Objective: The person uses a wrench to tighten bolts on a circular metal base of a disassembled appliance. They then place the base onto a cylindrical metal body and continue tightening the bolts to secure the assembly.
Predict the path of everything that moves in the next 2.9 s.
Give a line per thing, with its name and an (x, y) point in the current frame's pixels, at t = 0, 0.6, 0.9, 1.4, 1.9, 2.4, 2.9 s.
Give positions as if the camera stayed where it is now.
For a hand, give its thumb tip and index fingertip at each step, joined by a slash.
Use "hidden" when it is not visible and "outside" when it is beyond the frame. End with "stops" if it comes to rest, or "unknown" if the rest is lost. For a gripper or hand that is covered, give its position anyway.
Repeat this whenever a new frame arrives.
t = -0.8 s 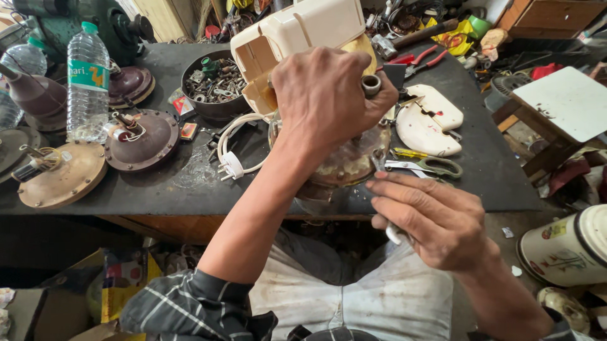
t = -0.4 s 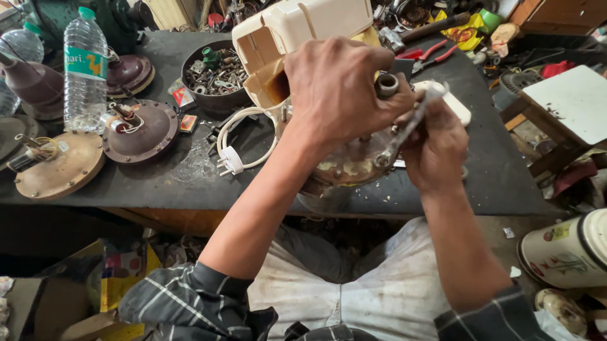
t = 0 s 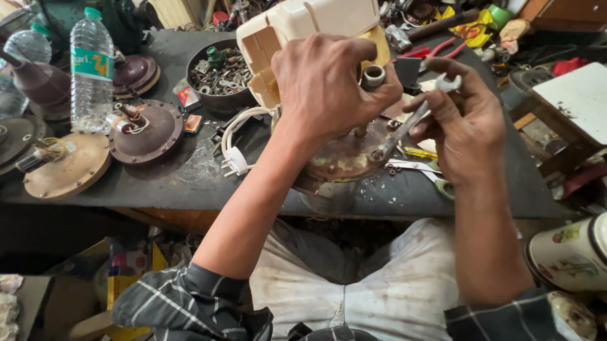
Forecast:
silver combination wrench: (414, 119) (384, 126) (388, 120) (441, 136) (422, 150) hidden hidden
left hand: (395, 74)/(370, 64) (397, 83)/(369, 72) (400, 85)/(364, 65) (405, 68)/(362, 64) (398, 60)/(359, 60) (402, 60)/(362, 56) (402, 57)/(365, 48)
right hand: (435, 91)/(432, 66) (391, 75)/(383, 64) (405, 65)/(396, 56) (459, 124)/(465, 121) (388, 161)/(397, 133) (380, 158)/(376, 140) (377, 157)/(378, 135)

